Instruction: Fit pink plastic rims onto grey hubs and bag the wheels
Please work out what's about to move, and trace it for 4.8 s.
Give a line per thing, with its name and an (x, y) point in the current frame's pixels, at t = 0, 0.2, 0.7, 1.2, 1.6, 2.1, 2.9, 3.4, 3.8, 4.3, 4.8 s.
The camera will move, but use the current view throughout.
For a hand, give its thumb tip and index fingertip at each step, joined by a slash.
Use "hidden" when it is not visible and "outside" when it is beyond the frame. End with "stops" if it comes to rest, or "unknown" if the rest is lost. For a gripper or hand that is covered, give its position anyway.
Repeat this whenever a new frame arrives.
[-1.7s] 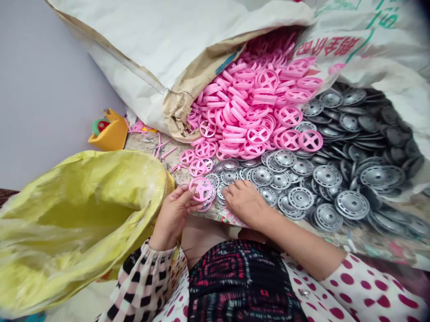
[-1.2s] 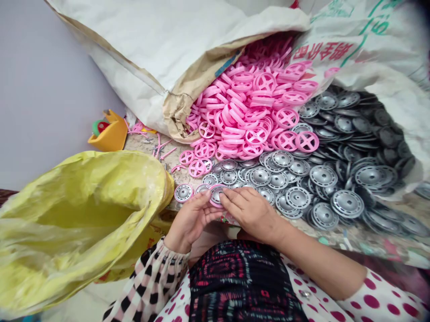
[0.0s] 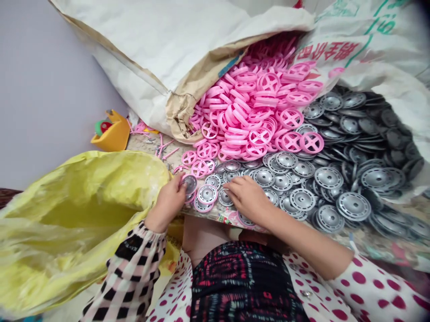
pink plastic rim: (206, 166) (206, 166) (200, 167) (227, 192) (242, 200) (237, 206) (196, 180) (194, 180) stops
grey wheel hub: hidden hidden hidden (261, 177) (253, 189) (237, 208) (195, 179) (193, 179) stops
pink plastic rim: (199, 169) (199, 169) (199, 169) (199, 169) (199, 169) (199, 169) (199, 169) (207, 164) (248, 207) (253, 210) (246, 218)
grey wheel hub: hidden hidden hidden hidden hidden hidden (250, 190) (257, 177) (250, 190) (253, 210) (246, 221)
left hand: (186, 183)/(187, 172) (183, 184)/(186, 173) (196, 181)/(198, 168) (222, 189)/(223, 189) (236, 198)/(237, 196) (238, 202)/(234, 200) (190, 175)/(192, 171) (204, 169)/(203, 170) (234, 213)/(242, 212) (252, 212)/(251, 203) (247, 216)/(246, 213)
right hand: (227, 190)/(223, 189) (214, 178)/(209, 178) (202, 178)/(201, 177) (264, 182)/(261, 168) (260, 184)/(257, 177) (238, 205)/(234, 196) (255, 192)/(251, 185) (258, 185)/(256, 181) (256, 182)/(261, 189) (260, 203)/(260, 205) (248, 215)/(243, 210)

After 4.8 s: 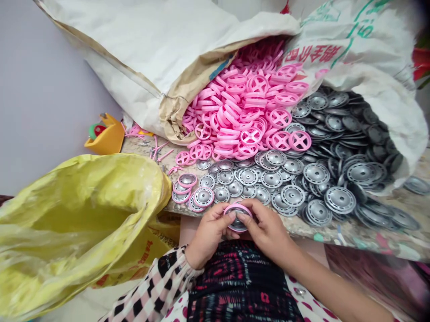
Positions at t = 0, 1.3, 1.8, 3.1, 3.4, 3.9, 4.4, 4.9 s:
pink plastic rim: (238, 216) (193, 178) stops
grey wheel hub: (238, 218) (193, 177) stops
pink plastic rim: (183, 158) hidden (222, 174) (213, 202) (198, 201) (192, 198) hidden hidden
grey wheel hub: (222, 194) (220, 191) (233, 170) (214, 202) (199, 202) (194, 198) hidden hidden
assembled pink and grey wheel: (242, 213) (242, 213) (242, 213) (242, 213) (239, 213) (205, 202) (196, 203) (201, 210)
assembled pink and grey wheel: (204, 197) (204, 197) hidden hidden hidden hidden (192, 210) hidden
left hand: (239, 213)/(239, 211) (198, 157)/(197, 157) (218, 186)/(217, 189) (215, 201)/(214, 198) (197, 200)/(195, 192) (195, 198)/(191, 193) (187, 205)/(184, 198) (192, 209)/(189, 203)
right hand: (240, 213)/(235, 208) (223, 195)/(220, 188) (238, 165)/(240, 171) (241, 198)/(238, 191) (233, 224)/(235, 204) (200, 213)/(201, 191) (191, 218)/(190, 190) (204, 223)/(191, 202)

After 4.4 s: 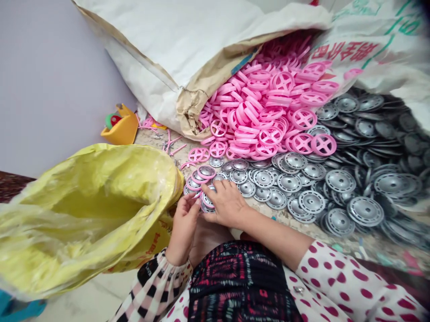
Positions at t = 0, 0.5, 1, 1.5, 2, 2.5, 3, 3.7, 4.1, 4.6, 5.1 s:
pink plastic rim: (206, 173) (206, 173) (208, 172) (201, 179) (202, 183) (203, 190) (184, 195) hidden hidden hidden hidden
grey wheel hub: (206, 171) (206, 171) (208, 171) (201, 178) (202, 182) (202, 189) (184, 194) hidden hidden hidden hidden
assembled pink and grey wheel: (208, 199) (213, 207) (212, 206) (213, 206) (216, 208) (218, 211) (217, 204) hidden hidden hidden hidden
assembled pink and grey wheel: (189, 191) (189, 191) hidden hidden hidden hidden (180, 208) hidden hidden hidden hidden
left hand: (201, 201)/(196, 194) (205, 205)/(202, 199) (212, 177)/(210, 164) (206, 186)/(206, 172) (202, 194)/(208, 178) (203, 198)/(208, 185) (187, 207)/(189, 184) (111, 205)/(93, 190) (198, 202)/(205, 193) (202, 196)/(207, 189) (200, 191)/(202, 182)
right hand: (203, 214)/(202, 186) (216, 220)/(204, 198) (216, 219)/(205, 197) (219, 217)/(204, 199) (222, 219)/(204, 203) (220, 220)/(203, 210) (213, 213)/(199, 201) (154, 184)/(144, 172) (199, 164)/(195, 156) (198, 167)/(197, 160) (200, 171)/(199, 157)

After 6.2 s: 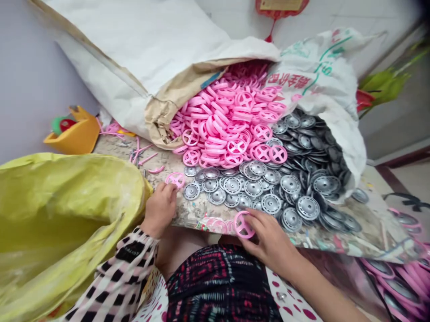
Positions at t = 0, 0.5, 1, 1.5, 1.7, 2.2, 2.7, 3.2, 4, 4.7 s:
pink plastic rim: (175, 181) (231, 210) (263, 217) (256, 212) (261, 201) (270, 194) (265, 196) (226, 216) (228, 219) (228, 219)
grey wheel hub: hidden hidden hidden hidden (297, 181) (298, 173) (268, 197) (228, 216) stops
left hand: (176, 190)/(177, 191) (226, 224)/(227, 223) (256, 231)/(255, 214) (254, 211)/(255, 206) (257, 202)/(258, 199) (263, 193)/(265, 191) (269, 194)/(264, 192) (230, 212)/(229, 210) (241, 200)/(246, 193) (235, 185)/(239, 186)
right hand: (243, 238)/(239, 221) (248, 231)/(246, 217) (269, 218)/(263, 210) (286, 221)/(278, 207) (295, 191)/(296, 177) (294, 174)/(296, 174) (267, 195)/(265, 188) (250, 168)/(245, 166) (250, 191)/(246, 195) (253, 183)/(256, 169)

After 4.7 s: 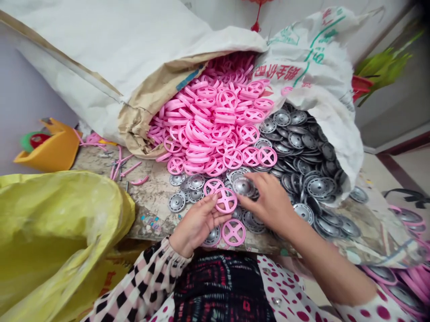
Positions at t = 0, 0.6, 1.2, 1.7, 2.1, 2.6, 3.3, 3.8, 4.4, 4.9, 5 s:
pink plastic rim: (234, 233) (234, 233) (234, 233) (234, 233) (234, 233) (234, 233) (238, 236) (242, 234) (207, 220) (213, 215) (217, 220)
pink plastic rim: (225, 200) (232, 223) (188, 230) (191, 230) stops
grey wheel hub: (243, 186) (231, 224) (188, 230) (191, 230) stops
pink plastic rim: (214, 189) (214, 189) (214, 189) (214, 191) (222, 193) (224, 214) (188, 226) (187, 232) hidden hidden hidden
grey wheel hub: hidden hidden (241, 198) (241, 198) (239, 195) (224, 215) (189, 222) (188, 229) hidden hidden hidden
grey wheel hub: hidden hidden hidden hidden hidden hidden (218, 195) (218, 195) (219, 197) (221, 210) (217, 222)
left hand: (219, 198)/(224, 197) (236, 233)/(236, 215) (186, 225)/(188, 219) (208, 205)/(210, 199) (218, 199)/(216, 198) (225, 212)/(223, 205) (192, 218)/(190, 208) (188, 223)/(187, 213) (199, 217)/(202, 212) (208, 214)/(208, 208) (215, 218)/(213, 209)
right hand: (238, 194)/(241, 177) (234, 225)/(231, 212) (240, 205)/(244, 190) (244, 200)/(242, 187) (246, 194)/(245, 187) (230, 214)/(229, 199) (239, 241)/(238, 219) (241, 244)/(239, 222) (226, 206)/(219, 197) (229, 206)/(224, 199) (225, 216)/(221, 207)

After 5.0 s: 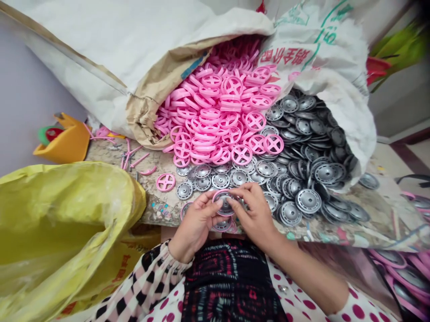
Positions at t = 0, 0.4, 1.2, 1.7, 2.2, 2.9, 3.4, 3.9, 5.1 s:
pink plastic rim: (224, 202) (229, 214) (189, 214) (189, 214) (189, 214) (189, 214) (189, 214) (189, 214) hidden
grey wheel hub: (225, 204) (229, 217) (189, 214) (189, 214) (189, 214) (189, 214) (189, 214) (189, 214) hidden
pink plastic rim: (166, 182) (166, 182) (166, 182) (167, 183) (184, 191) (226, 209) (227, 214) (169, 213) (170, 210)
grey wheel hub: hidden hidden hidden hidden hidden (227, 212) (227, 218) (169, 213) (170, 210)
pink plastic rim: (242, 155) (242, 155) (242, 155) (242, 155) (242, 155) (242, 155) (242, 155) (242, 155) (210, 209)
left hand: (223, 201)/(220, 194) (231, 213)/(223, 207) (170, 189)/(168, 181) (171, 186)/(163, 177) unknown
right hand: (233, 199)/(228, 191) (232, 210)/(227, 205) (227, 210)/(221, 204) (240, 186)/(242, 173) (248, 177)/(243, 168) (235, 208)/(228, 193) (231, 212)/(224, 206) (242, 174)/(240, 170) (230, 191)/(227, 190)

